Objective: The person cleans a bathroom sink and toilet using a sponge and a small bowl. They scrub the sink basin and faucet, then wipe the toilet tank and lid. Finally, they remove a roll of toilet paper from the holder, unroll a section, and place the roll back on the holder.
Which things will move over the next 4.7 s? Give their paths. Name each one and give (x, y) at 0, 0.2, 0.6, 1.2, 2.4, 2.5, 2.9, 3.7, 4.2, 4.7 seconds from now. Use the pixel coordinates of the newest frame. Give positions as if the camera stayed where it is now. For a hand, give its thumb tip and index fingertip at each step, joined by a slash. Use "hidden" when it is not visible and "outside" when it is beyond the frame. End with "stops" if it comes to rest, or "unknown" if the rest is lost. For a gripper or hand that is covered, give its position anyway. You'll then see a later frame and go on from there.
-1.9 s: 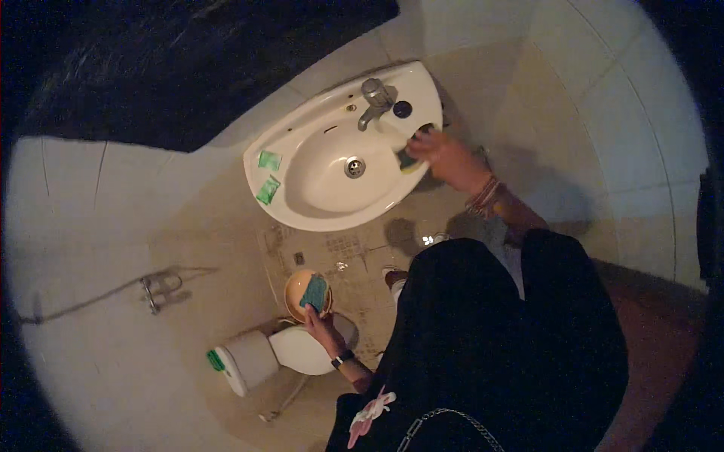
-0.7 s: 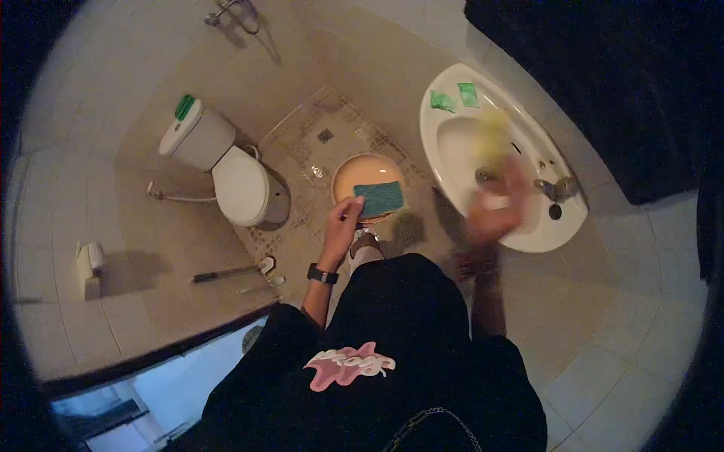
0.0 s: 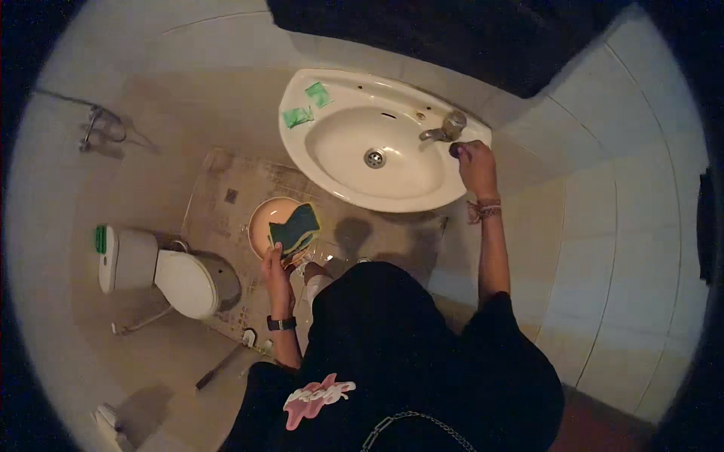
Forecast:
small orange bowl: (279, 228) (269, 231) (269, 240) (271, 249) (272, 256) (269, 254) (271, 248) (239, 187) (234, 177) (236, 184)
yellow and dark green sponge: (295, 229) (288, 230) (286, 238) (287, 244) (285, 254) (282, 251) (285, 246) (253, 188) stops
round black drain stopper: (456, 149) (455, 156) (377, 152) (380, 155) (375, 156) (375, 156) (374, 157) (365, 143) (365, 143) (377, 148)
left hand: (275, 246)/(282, 245) (271, 249)/(278, 248) (271, 256)/(278, 256) (273, 259)/(282, 264) (271, 269)/(276, 270) (269, 265)/(276, 267) (269, 258)/(276, 260) (234, 198)/(242, 202) (225, 187)/(232, 193) (228, 193)/(235, 199)
right hand: (461, 146)/(466, 148) (461, 154)/(462, 152) (381, 151)/(383, 152) (386, 154)/(387, 152) (382, 155)/(380, 152) (382, 155)/(380, 152) (384, 157)/(380, 153) (434, 122)/(439, 123) (393, 159)/(394, 153) (397, 160)/(396, 156)

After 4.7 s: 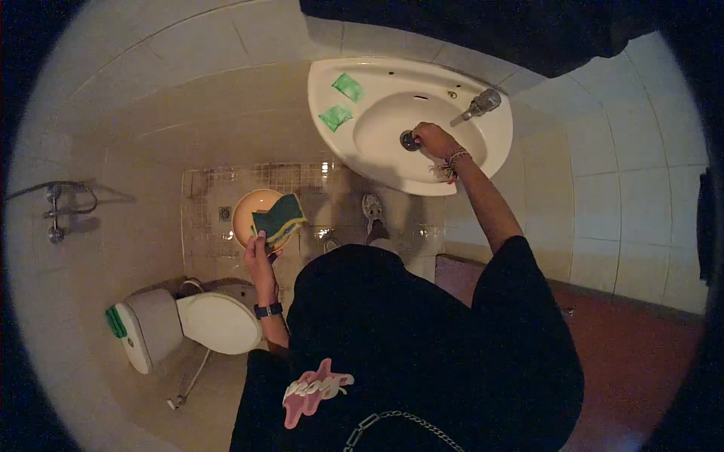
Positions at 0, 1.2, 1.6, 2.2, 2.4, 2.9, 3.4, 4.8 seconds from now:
small orange bowl: (261, 219) (227, 260) (229, 258) (260, 212) (259, 218) (265, 221) (267, 222) (298, 253)
yellow and dark green sponge: (278, 218) (236, 249) (240, 252) (280, 210) (278, 216) (284, 219) (285, 219) (318, 252)
round black drain stopper: (411, 140) (409, 140) (405, 140) (412, 145) (415, 147) (423, 153) stops
small green sachet: (335, 116) (335, 116) (335, 116) (333, 118) (350, 90) (350, 79) (350, 79) (382, 48)
left hand: (258, 234)/(265, 236) (233, 275)/(238, 270) (234, 270)/(240, 267) (261, 229)/(266, 233) (261, 234)/(267, 239) (267, 235)/(272, 245) (269, 234)/(275, 241) (313, 260)/(314, 258)
right hand: (417, 141)/(415, 136) (414, 138)/(415, 134) (408, 141)/(408, 133) (340, 129)/(328, 107) (349, 102)/(351, 80) (353, 89)/(352, 68) (357, 87)/(354, 72) (336, 249)/(303, 240)

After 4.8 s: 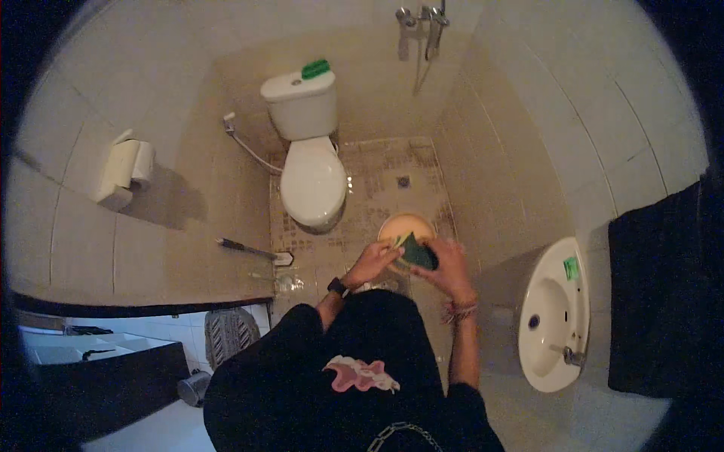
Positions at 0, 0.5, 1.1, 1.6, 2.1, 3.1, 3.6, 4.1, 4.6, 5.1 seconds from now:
small orange bowl: (406, 237) (352, 222) (310, 138) (297, 112) (273, 100) (309, 207) (321, 217) (295, 143) (290, 152) (297, 184)
yellow and dark green sponge: (416, 253) (399, 208) (323, 111) (287, 109) (267, 103) (307, 213) (320, 222) (293, 138) (295, 146) (266, 118)
teal scouring sponge: hidden (358, 231) (313, 120) hidden hidden hidden hidden hidden (291, 152) (298, 185)
green scrub brush: (316, 69) (316, 69) (316, 69) (316, 69) (316, 69) (298, 130) (310, 181) (309, 184) (307, 187) (305, 190)
left hand: (403, 251)/(400, 254) (341, 226)/(348, 229) (299, 140)/(307, 138) (285, 115)/(295, 123) (263, 101)/(265, 108) (299, 213)/(309, 216) (314, 225)/(319, 227) (304, 147)/(292, 148) (290, 154)/(295, 160) (295, 186)/(303, 192)
right hand: (419, 269)/(426, 238) (389, 223)/(405, 206) (322, 121)/(331, 96) (288, 110)/(291, 95) (368, 120)/(369, 122) (310, 144)/(311, 137) (322, 188)/(317, 179) (297, 140)/(295, 134) (295, 141)/(298, 144) (274, 120)/(264, 120)

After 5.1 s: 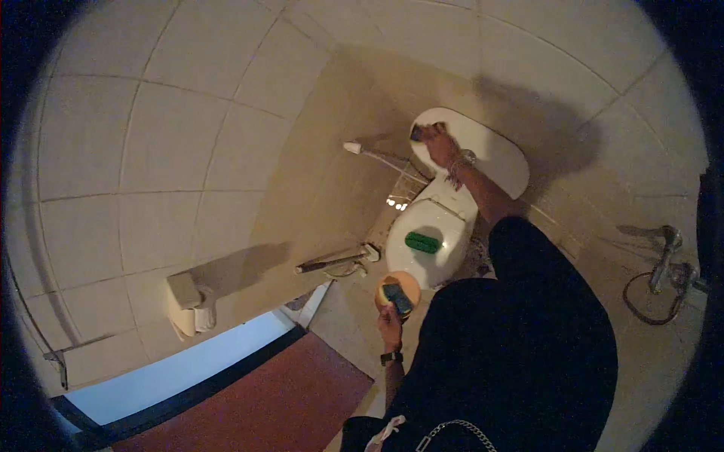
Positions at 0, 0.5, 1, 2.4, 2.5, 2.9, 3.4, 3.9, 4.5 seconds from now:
small orange bowl: (397, 294) (406, 300) (399, 302) (405, 316) (405, 324) (401, 322) (396, 317) (396, 305) (398, 297)
yellow and dark green sponge: (423, 133) (509, 180) (474, 168) (424, 117) (421, 119) (479, 182) (442, 127) (521, 173) (466, 164)
teal scouring sponge: (397, 297) (404, 302) (398, 306) (404, 319) (404, 327) (400, 326) (395, 320) (394, 308) (397, 300)
left hand: (391, 305)/(397, 305) (397, 307)/(405, 308) (390, 311)/(396, 308) (396, 327)/(408, 330) (396, 334)/(407, 334) (392, 331)/(397, 327) (387, 326)/(396, 322) (386, 314)/(393, 310) (391, 308)/(398, 309)
right hand: (431, 144)/(419, 134) (512, 192)/(500, 181) (478, 180)/(470, 167) (426, 126)/(426, 115) (428, 129)/(429, 121) (492, 194)/(476, 183) (444, 139)/(441, 131) (522, 181)/(514, 167) (464, 177)/(456, 164)

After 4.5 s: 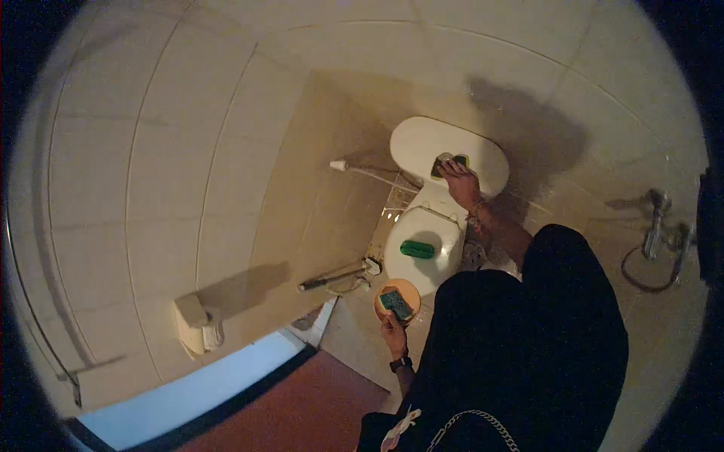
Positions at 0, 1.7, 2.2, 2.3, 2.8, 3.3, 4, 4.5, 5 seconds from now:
small orange bowl: (397, 302) (404, 307) (395, 305) (392, 309) (397, 331) (402, 313) (432, 229) (454, 226) (473, 173)
yellow and dark green sponge: (449, 166) (452, 148) (449, 148) (445, 148) (400, 155) (500, 189) (470, 224) (450, 219) (472, 170)
teal scouring sponge: (396, 304) (401, 309) (392, 309) (390, 312) (395, 336) (399, 317) (421, 234) (431, 219) (456, 164)
left hand: (390, 313)/(398, 314) (400, 318)/(410, 317) (390, 316)/(400, 314) (387, 319)/(398, 317) (394, 343)/(406, 345) (395, 322)/(405, 321) (427, 238)/(425, 236) (423, 241)/(401, 224) (425, 338)/(421, 337)
right hand: (449, 179)/(439, 168) (453, 159)/(459, 143) (451, 158)/(458, 145) (450, 154)/(456, 143) (415, 152)/(405, 145) (512, 191)/(495, 179) (480, 211)/(482, 191) (475, 211)/(477, 191) (493, 164)/(496, 158)

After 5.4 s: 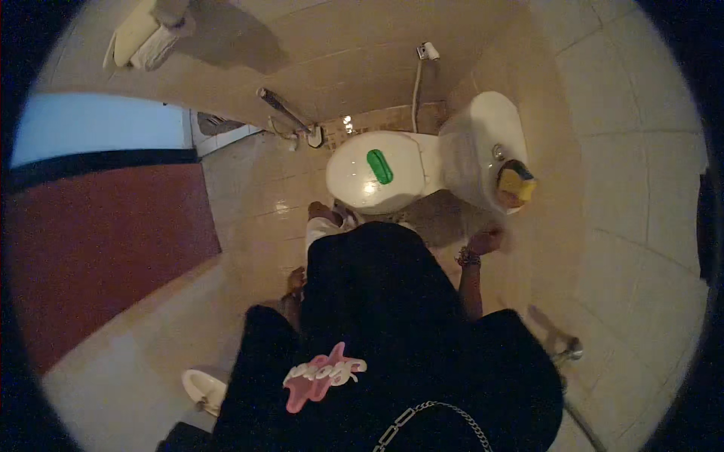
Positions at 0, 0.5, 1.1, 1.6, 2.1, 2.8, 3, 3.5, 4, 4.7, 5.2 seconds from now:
green scrub brush: (380, 166) (380, 166) (364, 179) (502, 134) (505, 126) (475, 131) stops
cream toilet paper holder cover: (134, 32) (134, 32) (134, 32) (134, 32) (134, 32) (134, 32) (134, 32) (138, 27) (122, 9) stops
left hand: (309, 279)/(306, 271) (265, 226)/(270, 228) (245, 202)/(248, 205) (270, 196)/(273, 199) (270, 225)/(272, 219) (278, 162)/(277, 155) (299, 153)/(303, 146) (130, 56)/(121, 24) (100, 17)/(108, 2) (94, 123)/(103, 116) (117, 87)/(137, 70)
right hand: (488, 214)/(490, 218) (371, 190)/(379, 190) (365, 184)/(378, 177) (482, 137)/(516, 147) (489, 128)/(520, 133) (381, 197)/(386, 196) (383, 160)/(384, 152) (316, 215)/(324, 212) (301, 293)/(300, 292) (146, 74)/(181, 35) (149, 76)/(168, 33)

